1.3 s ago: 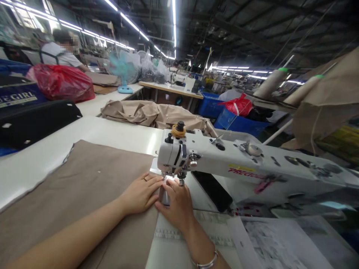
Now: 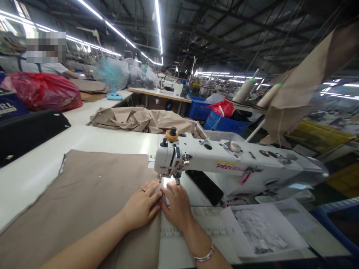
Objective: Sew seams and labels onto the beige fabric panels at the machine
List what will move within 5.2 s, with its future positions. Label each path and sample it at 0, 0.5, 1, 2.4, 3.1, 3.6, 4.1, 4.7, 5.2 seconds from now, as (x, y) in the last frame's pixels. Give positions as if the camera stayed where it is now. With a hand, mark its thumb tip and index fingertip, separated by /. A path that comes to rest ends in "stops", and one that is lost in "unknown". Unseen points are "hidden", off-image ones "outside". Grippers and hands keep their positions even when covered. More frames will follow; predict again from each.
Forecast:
beige fabric garment panel: (90, 205) (96, 197) (79, 235) (86, 218) (104, 179) (104, 178) (108, 171) (105, 176) (67, 207)
left hand: (157, 206)/(163, 194) (160, 197)/(164, 186) outside outside (147, 197)/(159, 195) (150, 198)/(159, 201) (156, 180)/(160, 183) (139, 165)/(145, 162) (101, 209)/(83, 226)
right hand: (164, 199)/(162, 189) (165, 195)/(164, 182) outside (166, 209)/(155, 205) (170, 191)/(160, 188) (169, 199)/(159, 199) (171, 192)/(162, 184) (171, 189)/(164, 186) (154, 211)/(147, 203)

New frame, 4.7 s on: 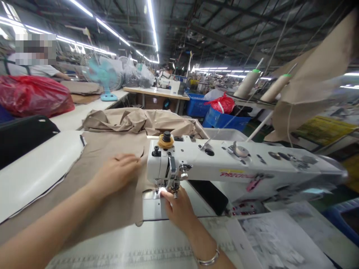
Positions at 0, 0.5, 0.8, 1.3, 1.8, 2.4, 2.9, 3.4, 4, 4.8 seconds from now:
beige fabric garment panel: (93, 191) (43, 235) (37, 243) (48, 238) (50, 235) (63, 232) (65, 227) (67, 228) (88, 214) (107, 200)
white box of labels: (272, 242) (272, 242) (272, 242) (272, 242) (272, 242) (272, 242) (272, 242) (272, 242) (270, 241) (271, 235)
left hand: (133, 174)/(139, 170) (90, 229)/(68, 251) (137, 207)/(139, 199) (146, 209)/(142, 211) (147, 206)/(143, 211) (152, 200)/(156, 200) (153, 208)/(160, 201) (154, 207)/(158, 200) unknown
right hand: (170, 200)/(162, 196) (149, 231)/(142, 221) outside (153, 228)/(152, 231) (153, 227)/(151, 237) (152, 214)/(153, 207) (155, 209)/(155, 200) (157, 207)/(159, 200) (233, 220)/(238, 231) (238, 228)/(235, 226)

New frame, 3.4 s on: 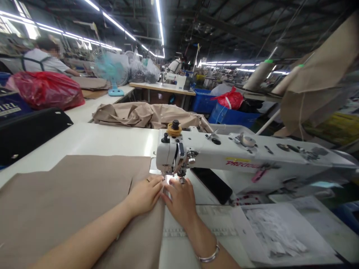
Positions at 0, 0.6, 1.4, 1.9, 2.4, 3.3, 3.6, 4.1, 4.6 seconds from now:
beige fabric garment panel: (84, 205) (101, 195) (118, 185) stops
white box of labels: (277, 234) (272, 226) (275, 222) (280, 228) stops
small white label: hidden hidden hidden hidden hidden (250, 195) (253, 203) (252, 201) (187, 221)
right hand: (163, 193)/(164, 187) (235, 206)/(240, 216) (240, 215)/(237, 214) (244, 204)/(239, 206) (247, 202)/(243, 206) (254, 198)/(254, 202) (253, 202)/(257, 206) (261, 205)/(256, 198) (212, 249)/(199, 224)

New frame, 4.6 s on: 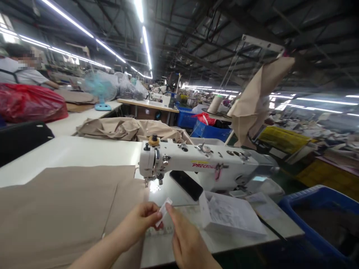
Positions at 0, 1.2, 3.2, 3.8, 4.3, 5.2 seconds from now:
beige fabric garment panel: (70, 213) (70, 213) (63, 217) (72, 207) (74, 204) (82, 200)
small white label: (163, 211) (141, 230) (120, 268) (149, 192) (148, 187) hidden
left hand: (165, 213)/(160, 219) (137, 232)/(131, 240) (135, 199)/(144, 198) (140, 221)/(141, 194) (138, 222)/(145, 191) (144, 205)/(149, 194)
right hand: (181, 231)/(170, 209) outside (124, 259)/(129, 260) (151, 196)/(152, 199) (149, 186)/(150, 189) (154, 194)/(149, 190)

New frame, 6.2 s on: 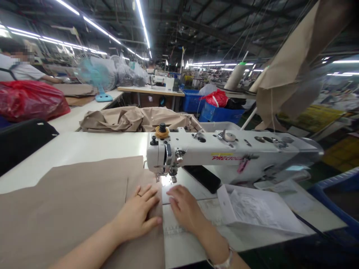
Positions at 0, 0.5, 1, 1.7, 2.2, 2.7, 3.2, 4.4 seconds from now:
beige fabric garment panel: (84, 209) (73, 241) (58, 263) (71, 247) (82, 217) (87, 194) (93, 173) (76, 198)
left hand: (157, 221)/(161, 201) outside outside unknown
right hand: (173, 203)/(166, 203) outside outside outside (168, 201)/(158, 200) (169, 194)/(158, 191) (171, 192)/(160, 184) (170, 191)/(161, 188)

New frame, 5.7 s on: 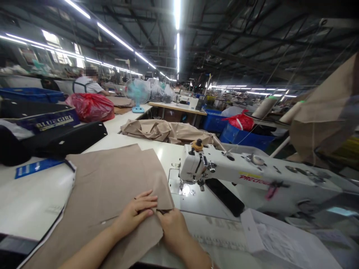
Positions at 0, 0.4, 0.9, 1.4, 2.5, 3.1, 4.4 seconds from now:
beige fabric garment panel: (109, 202) (112, 201) (119, 201) (117, 205) (145, 185) (145, 182) (143, 178)
small thread snips: (163, 212) (165, 214) (163, 224) (160, 240) hidden hidden hidden
left hand: (152, 211)/(158, 206) (152, 210)/(156, 212) (120, 200)/(121, 204) (121, 203)/(127, 205) unknown
right hand: (156, 221)/(153, 216) (159, 224)/(153, 222) (153, 220)/(160, 237) (143, 252)/(142, 207) (179, 219)/(179, 205) (183, 220)/(179, 216) (185, 210)/(180, 207)

